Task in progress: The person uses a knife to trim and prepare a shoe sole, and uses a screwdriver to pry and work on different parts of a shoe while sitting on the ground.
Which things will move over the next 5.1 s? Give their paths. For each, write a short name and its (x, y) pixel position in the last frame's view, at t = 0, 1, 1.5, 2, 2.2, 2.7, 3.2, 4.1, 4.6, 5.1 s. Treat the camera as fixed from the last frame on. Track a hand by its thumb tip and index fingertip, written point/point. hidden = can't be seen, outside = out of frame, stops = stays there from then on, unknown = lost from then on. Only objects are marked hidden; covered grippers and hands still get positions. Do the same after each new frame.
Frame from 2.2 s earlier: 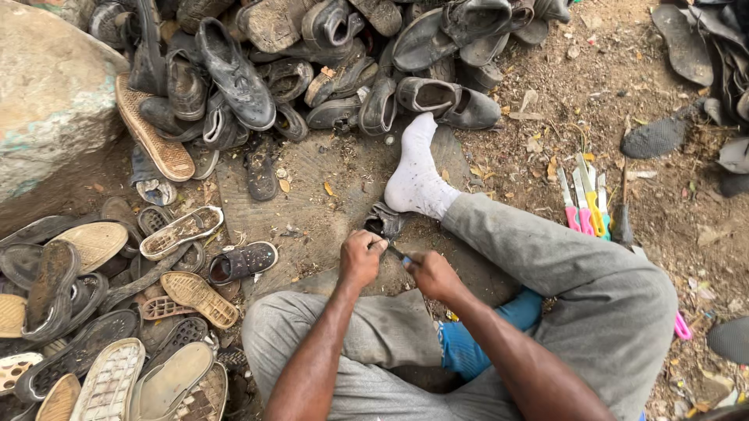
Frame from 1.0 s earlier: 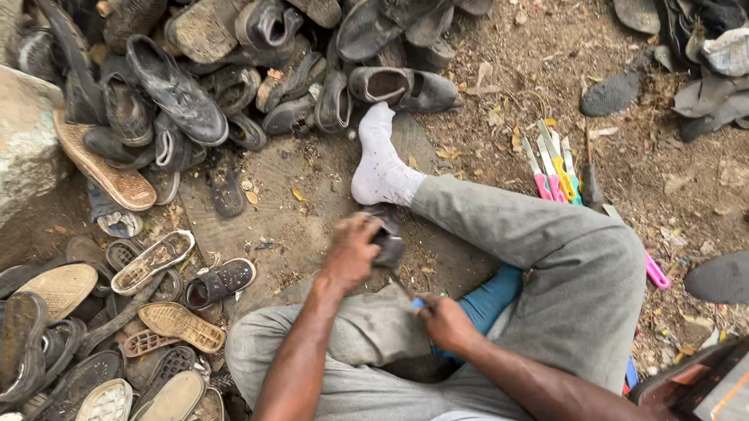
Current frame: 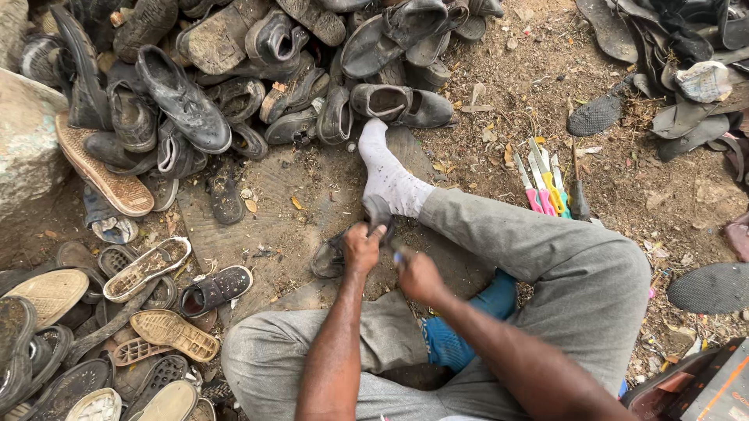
blue-handled knife: (398, 256) (386, 273) (390, 306) (398, 264) (415, 262) (396, 294) (402, 311) (409, 306) (388, 305) (394, 251)
small worn black shoe: (349, 246) (351, 235) (347, 250) (350, 227) (357, 232) (367, 232) (364, 240) (365, 239) (369, 243) (364, 253)
left hand: (381, 227)/(371, 240) (345, 217)/(347, 218) (319, 224)/(327, 226) (374, 223)/(351, 225) (375, 233)/(372, 257) (380, 229)/(369, 257) (345, 221)/(358, 238) (339, 220)/(347, 230) (341, 224)/(351, 229) (344, 228)/(317, 219)
right hand: (398, 265)/(398, 264) (395, 289)/(390, 276) (394, 316)/(393, 306) (405, 279)/(406, 270) (415, 269)/(414, 258) (404, 308)/(408, 305) (397, 327)/(403, 320) (409, 323)/(404, 319) (384, 324)/(388, 322) (402, 269)/(399, 253)

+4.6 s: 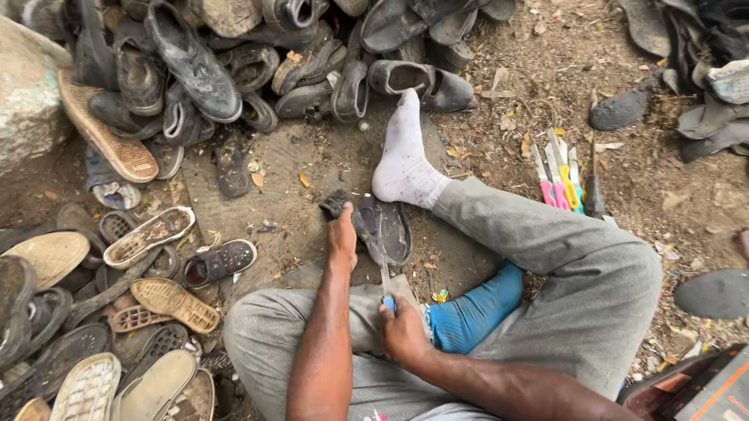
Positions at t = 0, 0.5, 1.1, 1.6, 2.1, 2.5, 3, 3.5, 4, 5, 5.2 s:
blue-handled knife: (387, 290) (398, 236) (388, 239) (388, 291) (401, 261) (412, 235) (404, 228) (393, 237) (403, 220) (374, 232) (351, 220)
small worn black shoe: (372, 227) (367, 237) (363, 237) (337, 253) (528, 109) hidden hidden hidden hidden hidden hidden
dusty black strap shoe: (350, 88) (350, 88) (350, 88) (350, 88) (350, 88) (350, 88) (350, 88) (343, 82) (345, 175) (331, 217) (333, 215)
left hand: (346, 206)/(355, 212) (349, 210)/(322, 199) (362, 205)/(355, 211) (316, 224)/(305, 226) (456, 225)/(448, 194) (378, 244)/(365, 254) (260, 251)/(245, 251) (352, 109)/(343, 97) (331, 231)/(322, 213) (343, 231)/(343, 229) (343, 231)/(344, 229)
right hand: (383, 308)/(387, 307) (405, 255)/(403, 238) (392, 258)/(388, 227) (386, 308)/(381, 297) (409, 300)/(401, 286) (423, 257)/(419, 239) (418, 254)/(412, 234) (406, 257)/(399, 245) (412, 239)/(409, 225) (391, 255)/(386, 235) (371, 238)/(357, 217)

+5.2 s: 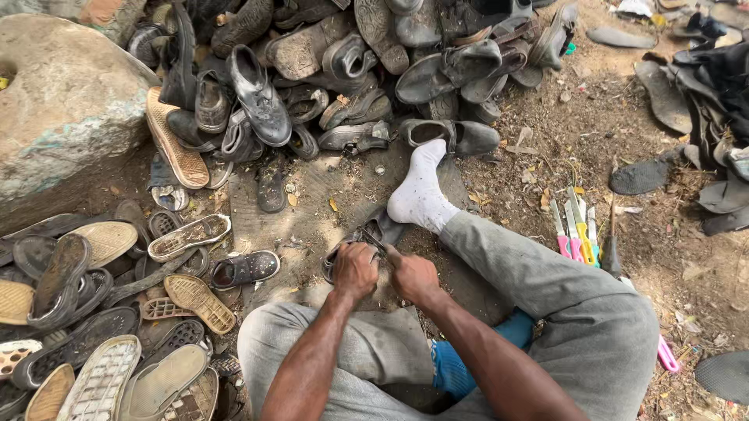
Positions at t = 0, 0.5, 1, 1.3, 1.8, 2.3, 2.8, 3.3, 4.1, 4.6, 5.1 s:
blue-handled knife: (380, 246) (379, 250) (377, 259) (374, 279) (380, 295) (444, 274) (365, 272) (384, 297) (484, 266) (429, 285) (427, 298)
dusty black strap shoe: (364, 240) (364, 235) (370, 238) (373, 236) (385, 241) (391, 249) (380, 254) (379, 252) (398, 241) (409, 243) (414, 241)
left hand: (371, 256)/(372, 255) (372, 251)/(371, 250) (372, 248)/(369, 245) (374, 248)/(371, 242) (387, 249)/(387, 244) (400, 322)/(401, 313) (396, 339)/(394, 327) (404, 326)/(405, 319) (416, 272)/(406, 277) (420, 260)/(411, 266) (425, 254)/(422, 253)
right hand: (396, 264)/(386, 244) (388, 270)/(386, 256) (379, 271)/(378, 276) (377, 286)/(378, 291) (382, 301)/(382, 292) (444, 296)/(447, 285) (375, 284)/(384, 269) (392, 299)/(386, 282) (496, 285)/(488, 283) (434, 294)/(436, 295) (429, 308)/(431, 307)

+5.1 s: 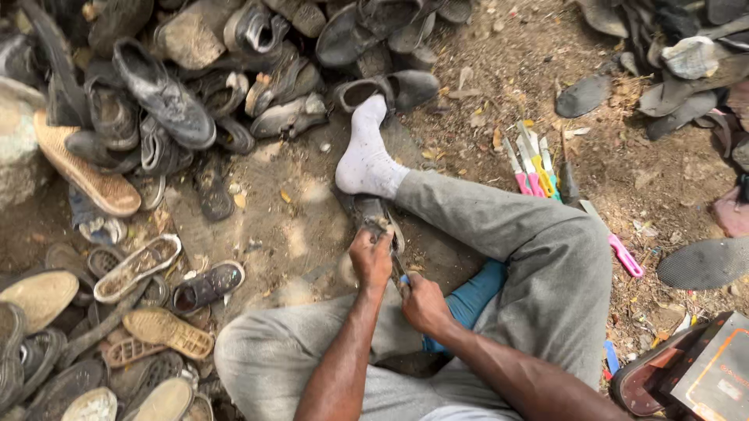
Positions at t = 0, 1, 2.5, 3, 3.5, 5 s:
blue-handled knife: (400, 274) (399, 272) (370, 258) (371, 285) (371, 247) (381, 309)
dusty black strap shoe: (372, 222) (390, 227) (331, 257) (330, 248) (344, 240) (346, 241)
left hand: (388, 231)/(385, 231) (390, 252)/(387, 251) (348, 219)/(341, 224) (333, 230)/(324, 228) (372, 256)/(363, 258) (339, 243)/(348, 241)
right hand: (404, 283)/(407, 281) (397, 276)/(399, 271) (372, 264)/(375, 264) (381, 300)/(381, 297) (374, 252)/(376, 247) (382, 323)/(389, 319)

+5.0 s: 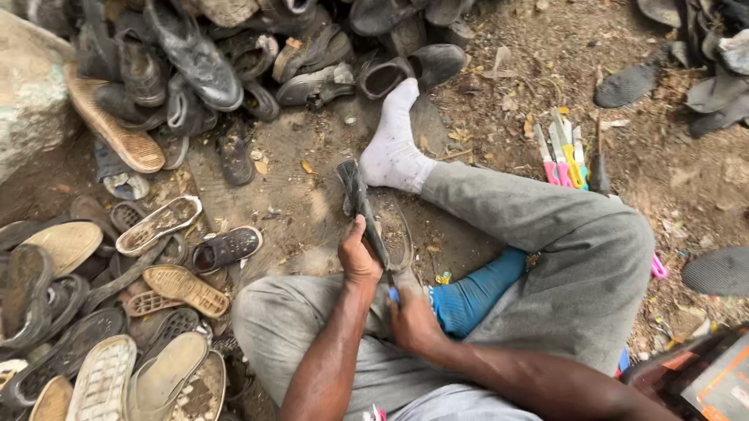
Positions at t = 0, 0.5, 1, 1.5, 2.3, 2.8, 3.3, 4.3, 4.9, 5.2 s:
blue-handled knife: (392, 288) (395, 238) (384, 266) hidden hidden hidden (428, 195) (405, 225) (410, 228) (408, 231)
dusty black strap shoe: (365, 216) (336, 228) (350, 239) (380, 282) (387, 253) hidden hidden hidden hidden hidden
dusty brown shoe sole: (392, 234) (381, 225) (381, 225) (381, 225) (393, 215) (398, 210) (331, 252) hidden hidden hidden
black buckle shoe: (412, 71) (412, 71) (412, 71) (412, 71) (412, 71) (412, 71) (412, 71) (408, 67) (339, 177) (334, 202)
dusty grey thick-soled shoe: (315, 85) (315, 85) (315, 85) (315, 85) (315, 85) (315, 85) (315, 85) (315, 85) (313, 119) (309, 120)
left hand: (357, 218)/(366, 217) (352, 261)/(340, 261) (353, 270)/(348, 266) (386, 305)/(381, 315) (409, 291)/(398, 286) (399, 226)/(394, 226) (328, 278)/(335, 274) (373, 107)/(378, 91) (317, 223)/(312, 224) (335, 226)/(320, 223)
right hand: (392, 302)/(398, 299) (398, 249)/(398, 244) (398, 273)/(399, 275) (421, 273)/(412, 273) (415, 272)/(407, 254) (570, 160)/(575, 153) (433, 213)/(432, 202) (419, 239)/(417, 232) (423, 244)/(424, 236) (420, 244)/(418, 234)

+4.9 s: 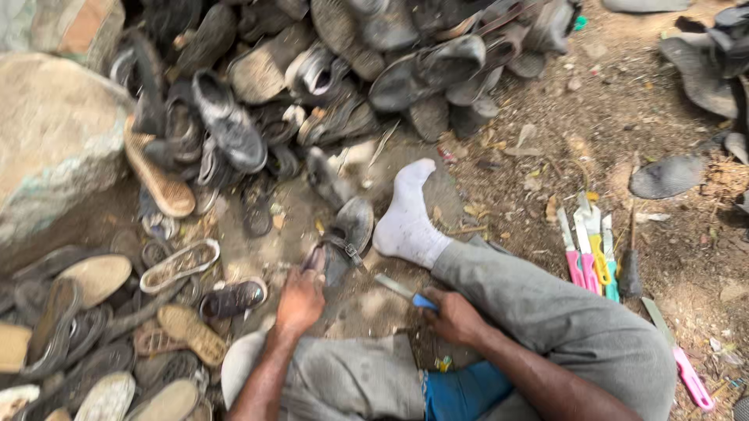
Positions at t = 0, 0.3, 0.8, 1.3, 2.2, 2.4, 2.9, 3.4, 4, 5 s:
blue-handled knife: (410, 295) (408, 298) (406, 305) (402, 297) (402, 281) (406, 296) (389, 295) (359, 264) (363, 279) (384, 324)
black buckle shoe: (342, 240) (332, 267) (343, 261) (333, 279) (346, 248) (348, 256) (342, 255) (337, 253) (340, 253) (362, 261)
left hand: (319, 279)/(315, 278) (336, 283)/(323, 277) (341, 266)/(336, 264) (269, 247)/(270, 251) (348, 285)/(343, 277) (335, 270)/(338, 261) (349, 267)/(347, 265) (344, 271)/(343, 274) (349, 264)/(342, 264) (382, 263)/(374, 264)
right hand: (421, 314)/(424, 304) (417, 314)/(418, 301) (415, 322)/(417, 304) (414, 314)/(415, 300) (410, 300)/(412, 289) (415, 320)/(416, 306) (397, 318)/(399, 306) (371, 268)/(377, 271) (369, 291)/(371, 300) (385, 332)/(391, 335)

